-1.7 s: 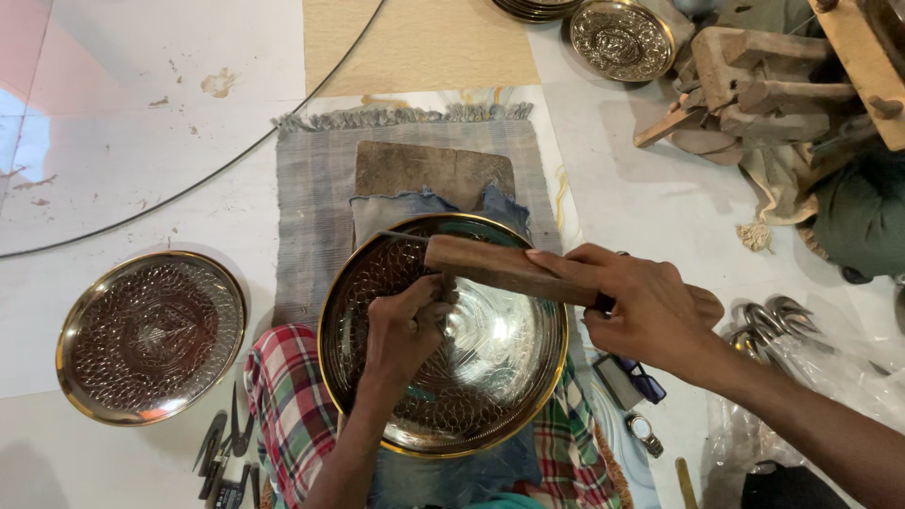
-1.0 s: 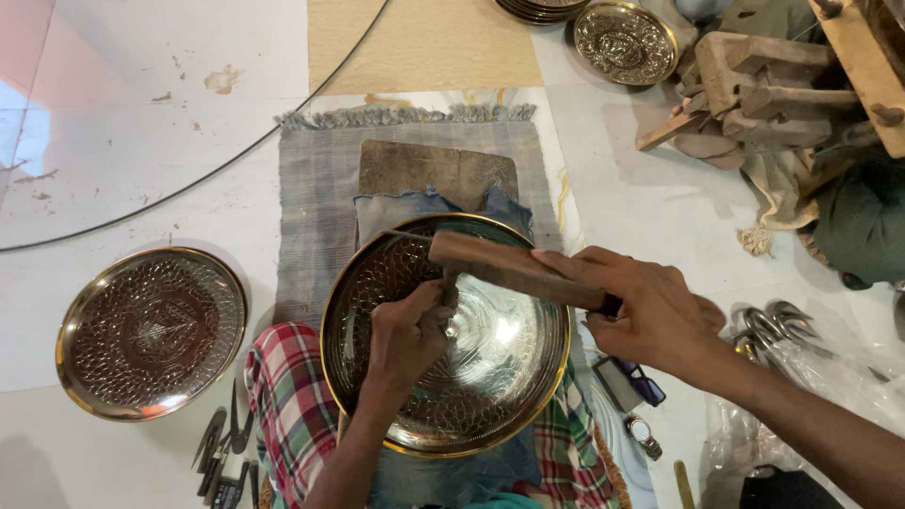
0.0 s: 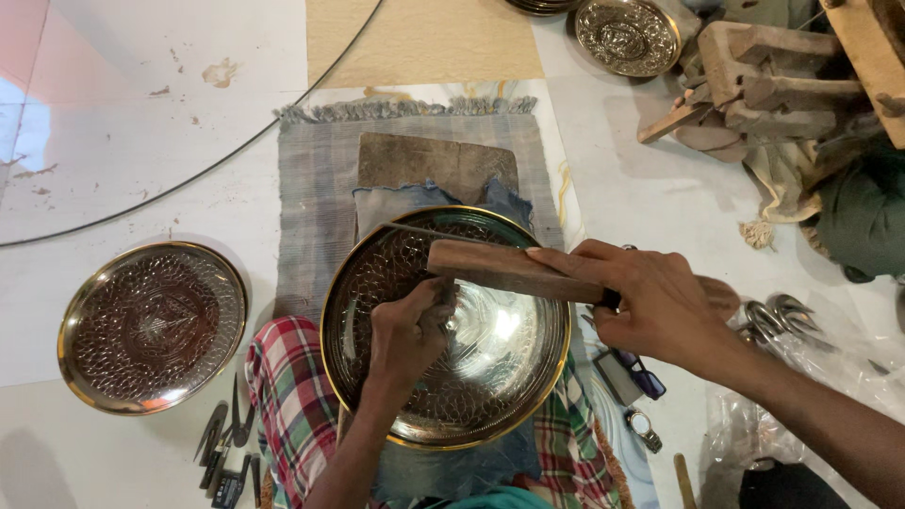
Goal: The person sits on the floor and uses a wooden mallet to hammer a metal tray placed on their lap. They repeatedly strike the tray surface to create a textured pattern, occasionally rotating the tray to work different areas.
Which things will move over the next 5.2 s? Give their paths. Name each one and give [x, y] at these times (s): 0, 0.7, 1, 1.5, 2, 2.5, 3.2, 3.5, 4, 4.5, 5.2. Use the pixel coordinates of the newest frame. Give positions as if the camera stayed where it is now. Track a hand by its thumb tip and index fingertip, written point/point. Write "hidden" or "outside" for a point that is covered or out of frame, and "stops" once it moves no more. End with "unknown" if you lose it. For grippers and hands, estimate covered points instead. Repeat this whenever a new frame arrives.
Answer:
wooden mallet stick: [577, 277] [566, 276] [563, 264] [565, 268] [575, 266] [576, 271] [579, 275] [567, 272] [559, 259] [583, 279] [565, 268]
small metal punch: [447, 288] [444, 282] [424, 264] [447, 271] [446, 275] [445, 282] [444, 283] [441, 271] [449, 275] [427, 265] [453, 269]
left hand: [436, 300]/[447, 282] [436, 304]/[445, 288] [430, 276]/[435, 266] [431, 288]/[443, 263] [429, 291]/[440, 265] [428, 292]/[445, 268] [430, 294]/[446, 275] [429, 289]/[440, 270] [424, 295]/[443, 268] [427, 283]/[434, 266] [443, 285]/[450, 261]
right hand: [605, 319]/[531, 250] [591, 318]/[529, 230] [585, 312]/[550, 228] [587, 306]/[551, 241] [600, 306]/[541, 242] [598, 306]/[533, 248] [599, 312]/[529, 246] [600, 319]/[552, 244] [583, 303]/[547, 228] [609, 319]/[558, 245] [580, 307]/[558, 237]

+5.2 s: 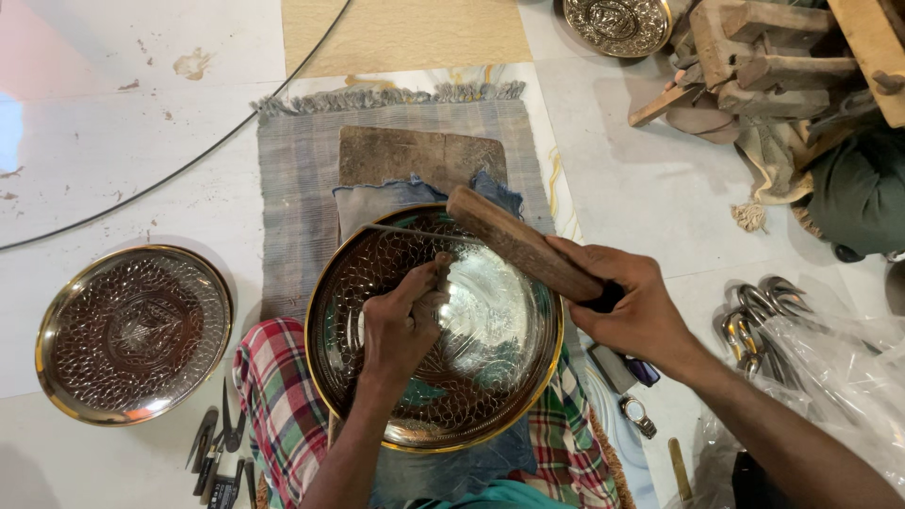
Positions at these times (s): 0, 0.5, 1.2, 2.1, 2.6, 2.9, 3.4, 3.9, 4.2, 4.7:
wooden mallet stick: [557, 267] [559, 261] [559, 260] [572, 274] [556, 267] [555, 267] [574, 280] [559, 279] [559, 284] [562, 247]
small metal punch: [441, 269] [445, 267] [445, 269] [440, 285] [444, 278] [445, 279] [442, 290] [438, 266] [444, 269] [446, 275]
left hand: [432, 286]/[438, 262] [433, 286]/[445, 263] [433, 294]/[443, 272] [432, 296]/[442, 274] [437, 306]/[442, 278] [437, 301]/[444, 285] [441, 303]/[448, 285] [437, 286]/[445, 274] [439, 293]/[446, 270] [431, 296]/[444, 273]
right hand: [573, 306]/[549, 235] [580, 304]/[543, 215] [591, 296]/[536, 234] [606, 310]/[532, 249] [584, 308]/[537, 227] [592, 307]/[529, 231] [605, 310]/[527, 252] [587, 322]/[544, 240] [577, 321]/[543, 252] [588, 289]/[555, 209]

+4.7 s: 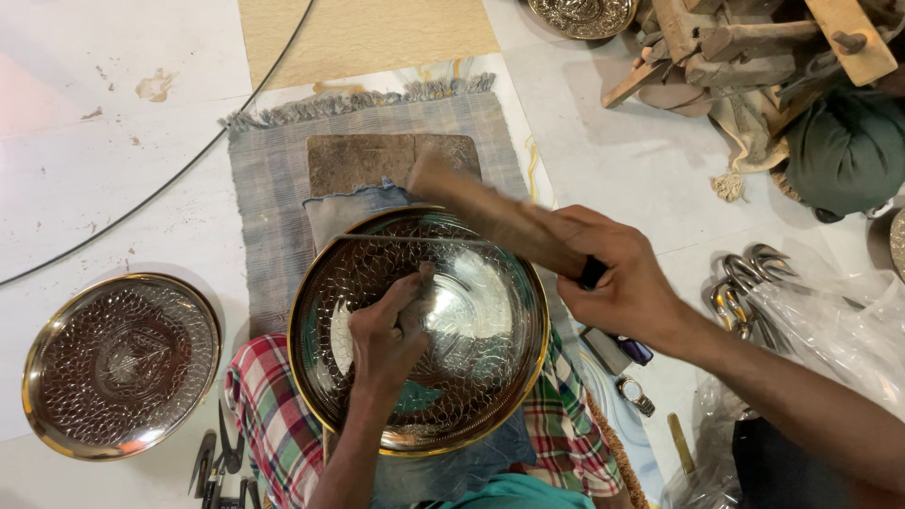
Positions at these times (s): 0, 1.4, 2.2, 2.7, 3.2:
wooden mallet stick: [532, 239] [551, 270] [544, 247] [544, 265] [530, 267]
right hand: [562, 278]/[519, 202] [583, 302]/[505, 241] [566, 291]/[538, 215] [577, 304]/[508, 244] [548, 304]/[500, 222]

